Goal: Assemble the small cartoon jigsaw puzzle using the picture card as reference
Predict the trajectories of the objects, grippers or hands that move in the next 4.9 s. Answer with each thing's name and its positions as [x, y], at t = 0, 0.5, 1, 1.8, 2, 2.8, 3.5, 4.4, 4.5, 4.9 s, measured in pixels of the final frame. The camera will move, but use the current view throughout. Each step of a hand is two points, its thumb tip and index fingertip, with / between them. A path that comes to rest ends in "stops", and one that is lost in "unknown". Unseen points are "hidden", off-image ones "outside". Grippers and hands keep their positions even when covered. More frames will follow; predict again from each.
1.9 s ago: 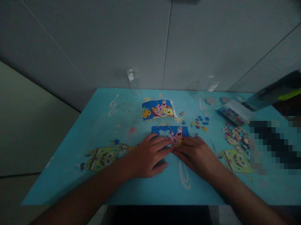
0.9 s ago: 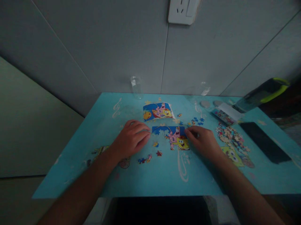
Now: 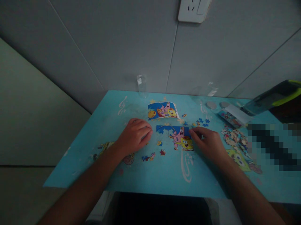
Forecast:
red jigsaw piece: [162, 153] [162, 153] [162, 153] [172, 150] [174, 149] [175, 146] [176, 145] [177, 147] stops
left hand: [151, 133]/[151, 134] [153, 134]/[152, 136] [163, 158]/[164, 149] [171, 154]/[171, 153] [174, 151]/[174, 148] [174, 152]/[177, 138] [173, 143]/[175, 140] [127, 111]/[128, 111] [125, 110]/[127, 110] [131, 113]/[133, 112]
right hand: [191, 132]/[189, 134] [190, 132]/[188, 135] [190, 133]/[188, 135] [186, 137]/[185, 140] [185, 140]/[182, 143] [178, 148]/[173, 145] [179, 145]/[179, 147] [181, 147]/[180, 146] [180, 148]/[180, 148] [179, 150]/[177, 148]

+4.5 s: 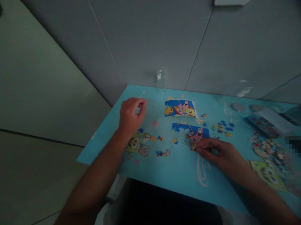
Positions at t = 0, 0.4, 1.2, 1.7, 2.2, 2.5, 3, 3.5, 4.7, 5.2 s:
red jigsaw piece: [193, 148] [193, 148] [186, 154] [182, 157] [182, 157] hidden hidden hidden [194, 147] [196, 148]
left hand: [145, 104]/[146, 104] [150, 107]/[151, 107] [159, 115]/[160, 115] [147, 106]/[148, 106] [150, 109]/[151, 110] [156, 114]/[157, 115] [161, 118]/[162, 119] [167, 124]/[167, 126] [185, 154]/[193, 152] [187, 156]/[196, 151]
right hand: [198, 149]/[197, 149] [197, 151]/[193, 148] [179, 159]/[173, 155] [151, 169]/[148, 163] [154, 150]/[152, 143] [176, 161]/[173, 152] [185, 161]/[182, 154] [208, 163]/[200, 155] [197, 145]/[197, 147] [205, 149]/[201, 147]

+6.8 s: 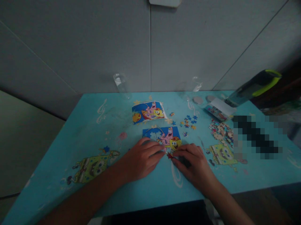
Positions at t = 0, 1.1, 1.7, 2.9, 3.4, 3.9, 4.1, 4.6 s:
red jigsaw piece: [170, 156] [169, 150] [169, 151] [171, 171] stops

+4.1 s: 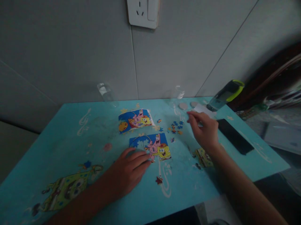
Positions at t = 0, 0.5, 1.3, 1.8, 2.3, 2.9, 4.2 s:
yellow and blue jigsaw piece: [174, 131] [174, 131] [174, 131] [174, 132] [174, 132] [174, 132] [169, 138]
right hand: [190, 118]/[186, 115] [183, 124]/[179, 122] [176, 132]/[176, 132] [176, 133]/[175, 132] [176, 133]/[175, 132] [176, 133]/[176, 133] [173, 139]/[172, 139]

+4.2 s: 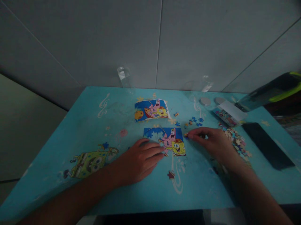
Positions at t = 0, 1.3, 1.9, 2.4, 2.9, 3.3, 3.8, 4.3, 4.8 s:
yellow and blue jigsaw piece: [186, 134] [200, 130] [199, 142] stops
left hand: [157, 163]/[167, 158] [154, 162]/[166, 158] [155, 167]/[165, 165] [154, 175]/[165, 172] [148, 193]/[158, 185] [143, 171]/[149, 168] [118, 137]/[121, 139] [80, 116]/[87, 121] [99, 123]/[100, 129]
right hand: [190, 135]/[188, 136] [205, 133]/[202, 134] [201, 142]/[200, 143] [208, 127]/[205, 129] [208, 123]/[205, 123] [203, 125]/[200, 122] [202, 125]/[200, 122] stops

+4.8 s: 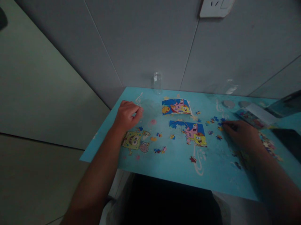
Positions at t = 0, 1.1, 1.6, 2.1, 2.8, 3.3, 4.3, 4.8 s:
left hand: [141, 110]/[140, 115] [151, 117]/[148, 121] [152, 116]/[148, 122] [134, 102]/[132, 111] [140, 106]/[137, 114] [149, 112]/[145, 119] [153, 120]/[153, 123] unknown
right hand: [225, 126]/[224, 124] [195, 143]/[191, 138] [170, 155]/[167, 150] [167, 154]/[166, 149] [170, 154]/[171, 154] [176, 145]/[172, 140] [174, 146]/[170, 144] [209, 157]/[203, 152]

